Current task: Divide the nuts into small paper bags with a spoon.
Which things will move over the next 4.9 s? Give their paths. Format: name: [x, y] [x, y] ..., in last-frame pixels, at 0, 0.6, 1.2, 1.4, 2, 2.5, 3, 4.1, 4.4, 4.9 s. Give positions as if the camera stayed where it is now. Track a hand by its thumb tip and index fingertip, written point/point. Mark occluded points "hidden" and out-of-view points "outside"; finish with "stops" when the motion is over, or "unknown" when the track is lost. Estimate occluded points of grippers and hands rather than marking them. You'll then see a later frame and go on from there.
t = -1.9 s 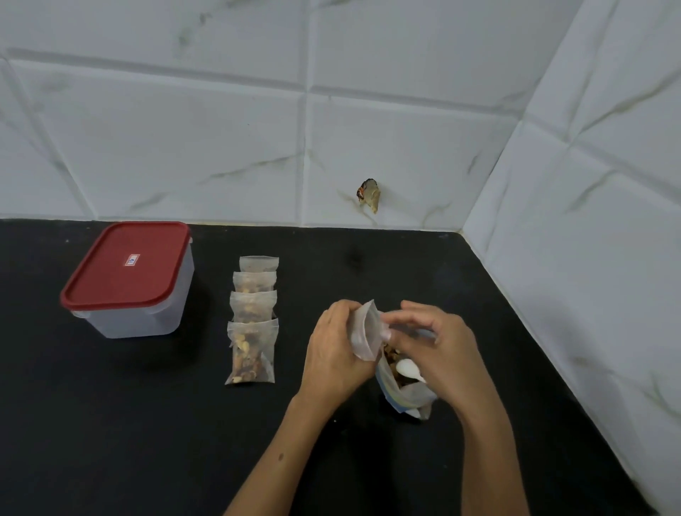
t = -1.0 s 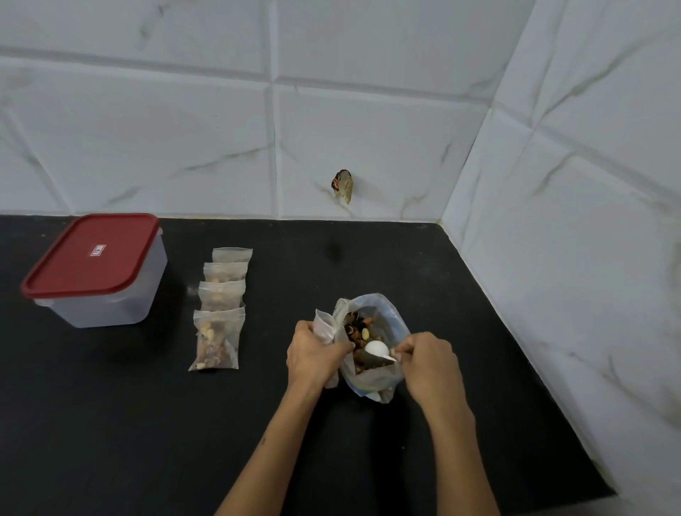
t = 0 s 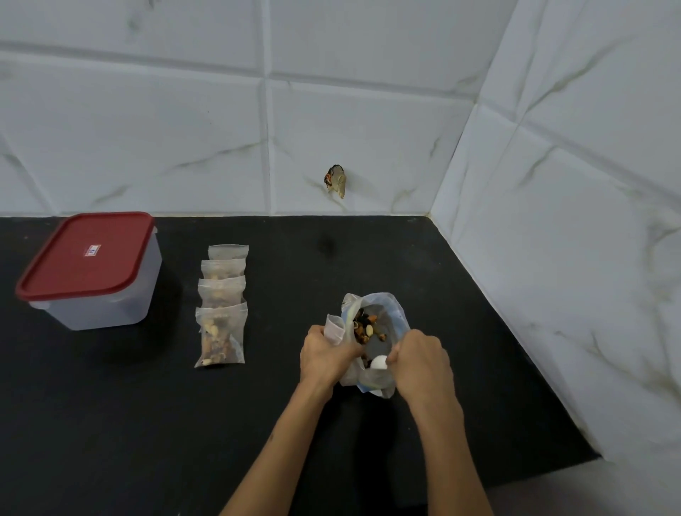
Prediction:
small translucent zip bag: [334, 332] [330, 331] [333, 288] [337, 287] [331, 286] [328, 286] [316, 312] [324, 337] stops
white plastic measuring spoon: [381, 363] [384, 340] [365, 316] [366, 326] [373, 309] [361, 333] [381, 334] [381, 334] [372, 337] [370, 343]
large blue-rimmed plastic bag of nuts: [375, 344] [374, 343] [371, 341] [372, 341] [368, 336] [363, 331] [363, 332] stops
left hand: [359, 348]/[339, 334] [366, 330]/[338, 330] [352, 297]/[334, 295] [354, 296]/[338, 292] [349, 289]/[340, 281] [342, 298]/[330, 285] [352, 297]/[318, 312] [355, 346]/[346, 340] [355, 347]/[345, 340] [346, 349]/[344, 335]
right hand: [394, 354]/[395, 348] [395, 345]/[391, 337] [378, 319]/[372, 315] [378, 327]/[372, 324] [382, 315]/[375, 307] [369, 336]/[370, 329] [389, 333]/[392, 327] [389, 336]/[389, 329] [383, 338]/[380, 334] [383, 341]/[378, 337]

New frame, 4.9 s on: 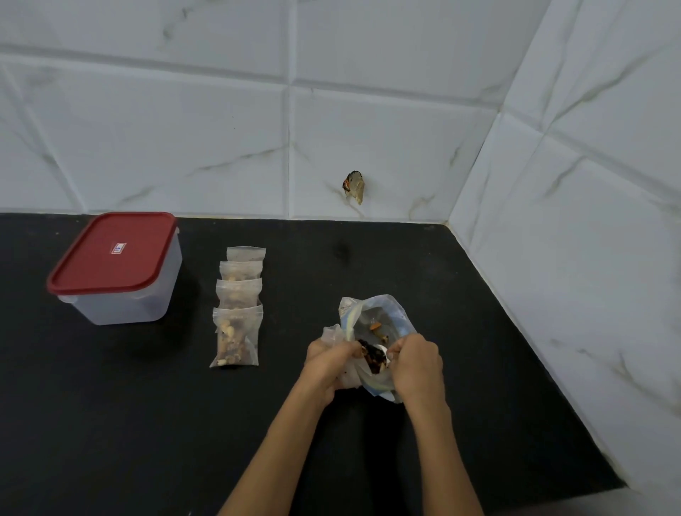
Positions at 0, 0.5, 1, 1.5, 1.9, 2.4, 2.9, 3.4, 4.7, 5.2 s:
small translucent zip bag: [335, 340] [340, 340] [357, 318] [372, 321] [380, 321] [377, 319] [374, 316] [359, 311] [341, 346] [350, 340]
white plastic measuring spoon: [384, 352] [388, 355] [405, 333] [400, 315] [398, 315] [392, 302] [388, 306] [418, 305] [394, 341] [391, 369]
large blue-rimmed plastic bag of nuts: [377, 345] [383, 350] [402, 375] [402, 375] [402, 375] [402, 375] [402, 375] [402, 375] [373, 336] [383, 337]
left hand: [360, 357]/[358, 342] [365, 355]/[361, 344] [378, 332]/[353, 305] [399, 331]/[370, 304] [404, 326]/[380, 306] [405, 314]/[378, 299] [407, 319]/[378, 297] [389, 319]/[365, 302] [368, 342]/[341, 329] [371, 352]/[348, 331]
right hand: [398, 350]/[393, 346] [395, 355]/[390, 355] [416, 338]/[410, 332] [412, 315]/[403, 309] [405, 320]/[392, 296] [409, 311]/[400, 294] [405, 310]/[390, 297] [427, 316]/[420, 299] [410, 350]/[407, 339] [409, 355]/[415, 350]

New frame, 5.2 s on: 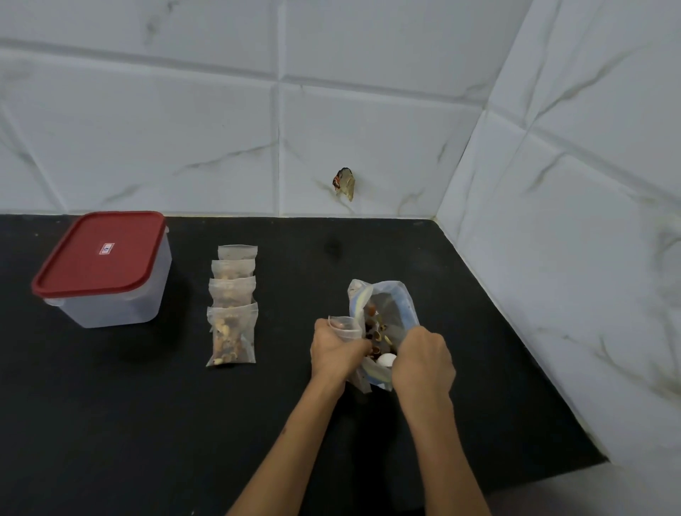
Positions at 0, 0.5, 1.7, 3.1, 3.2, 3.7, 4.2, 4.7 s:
small translucent zip bag: [346, 334] [342, 336] [347, 346] [359, 315] [360, 314] [351, 304] [340, 321] [351, 336]
white plastic measuring spoon: [387, 361] [392, 332] [388, 344] [365, 301] [366, 297] [379, 284] [387, 343] [386, 363]
large blue-rimmed plastic bag of nuts: [383, 329] [380, 331] [385, 331] [383, 347] [383, 347] [383, 347] [376, 328] [387, 330]
left hand: [367, 345]/[344, 326] [366, 343]/[342, 330] [381, 348]/[359, 333] [386, 318]/[365, 291] [388, 326]/[367, 290] [373, 315]/[357, 293] [364, 330]/[335, 315] [368, 346]/[346, 332]
right hand: [405, 346]/[410, 341] [405, 335]/[407, 326] [395, 343]/[394, 344] [383, 305]/[373, 295] [385, 301]/[374, 292] [392, 293]/[385, 276] [398, 344]/[395, 332] [389, 368]/[401, 354]

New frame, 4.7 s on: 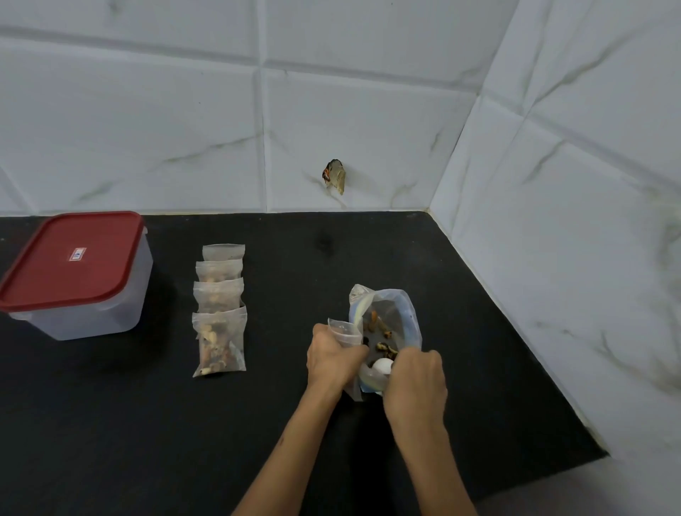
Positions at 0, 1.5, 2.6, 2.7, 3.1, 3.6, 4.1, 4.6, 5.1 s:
small translucent zip bag: [346, 338] [355, 364] [357, 367] [357, 366] [362, 363] [363, 375] [363, 380] [362, 329] [375, 316]
white plastic measuring spoon: [383, 366] [405, 349] [395, 347] [395, 351] [394, 352] [392, 353] [397, 349] [423, 309] [396, 307]
large blue-rimmed plastic bag of nuts: [384, 334] [395, 341] [398, 346] [400, 347] [407, 343] [407, 345] [414, 347] [440, 380] [440, 380]
left hand: [364, 349]/[340, 334] [375, 358]/[365, 342] [379, 358]/[362, 349] [380, 358]/[365, 347] [385, 355]/[365, 341] [384, 369]/[364, 346] [388, 371]/[367, 348] [382, 329]/[356, 319] [402, 318]/[374, 300]
right hand: [387, 371]/[399, 356] [415, 341]/[408, 339] [404, 340]/[403, 345] [404, 338]/[405, 342] [403, 342]/[401, 342] [406, 360]/[393, 351] [402, 358]/[392, 347] [433, 317]/[422, 303] [415, 312]/[393, 302]

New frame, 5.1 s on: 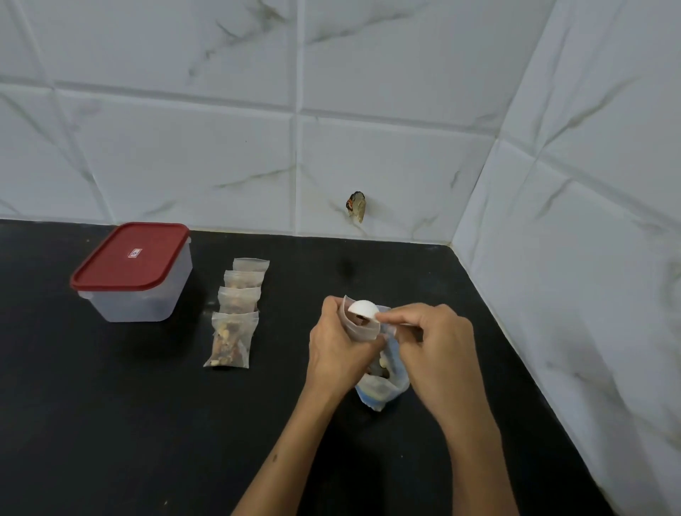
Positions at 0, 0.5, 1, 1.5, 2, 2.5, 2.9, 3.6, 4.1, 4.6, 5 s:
small translucent zip bag: [360, 325] [357, 321] [367, 322] [373, 322] [369, 321] [361, 316] [326, 311] [289, 306] [292, 306] [263, 311] [241, 316]
white plastic measuring spoon: [369, 312] [367, 313] [385, 312] [393, 310] [389, 309] [393, 293] [375, 340] [391, 366] stops
left hand: [385, 329]/[360, 310] [382, 326]/[355, 304] [394, 324]/[366, 303] [400, 327]/[377, 306] [396, 324]/[370, 305] [385, 326]/[353, 304] [352, 291]/[333, 311] [279, 258]/[292, 281] [301, 287]/[309, 289] [272, 286]/[278, 289] [250, 289]/[258, 289]
right hand: [393, 322]/[373, 310] [387, 324]/[369, 313] [390, 318]/[389, 313] [389, 299]/[402, 317] [378, 296]/[397, 304] [402, 299]/[394, 311] [378, 342]/[378, 342] [294, 288]/[294, 282] [314, 281]/[313, 282] [287, 288]/[279, 286] [265, 291]/[257, 290]

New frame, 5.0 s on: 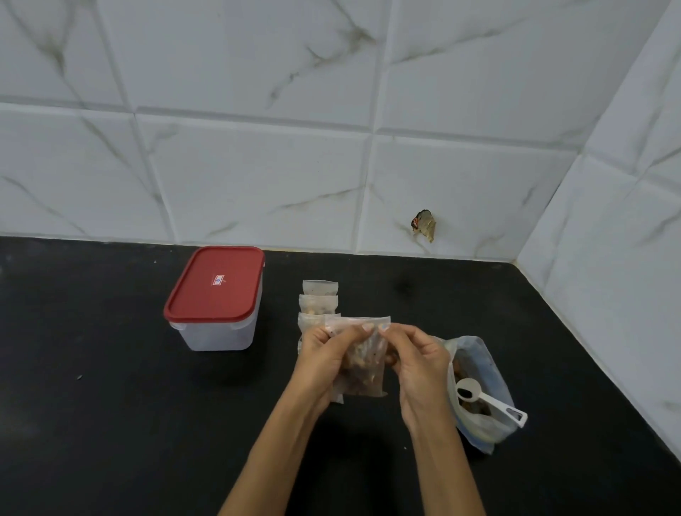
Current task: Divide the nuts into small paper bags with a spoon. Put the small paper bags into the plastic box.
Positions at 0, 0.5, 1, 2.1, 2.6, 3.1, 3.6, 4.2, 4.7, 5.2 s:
small translucent zip bag: [361, 357] [352, 351] [365, 354] [370, 362] [340, 394] [321, 397] stops
white plastic measuring spoon: [487, 400] [487, 400] [487, 400] [487, 400] [487, 400] [487, 400] [487, 400] [487, 400] [472, 393] [490, 388]
left hand: [369, 329]/[376, 328] [361, 323]/[366, 324] [370, 328]/[373, 329] [357, 334]/[359, 343] [325, 366]/[325, 371] [300, 373]/[304, 373] [297, 367]/[304, 369] [301, 317]/[301, 316] [479, 361]/[474, 372] [541, 409]/[497, 376]
right hand: [380, 329]/[378, 330] [373, 323]/[368, 320] [385, 329]/[380, 331] [368, 336]/[364, 332] [345, 366]/[342, 367] [339, 368]/[338, 366] [344, 366]/[343, 360] [369, 345]/[373, 333] [490, 384]/[495, 381] [505, 394]/[504, 399]

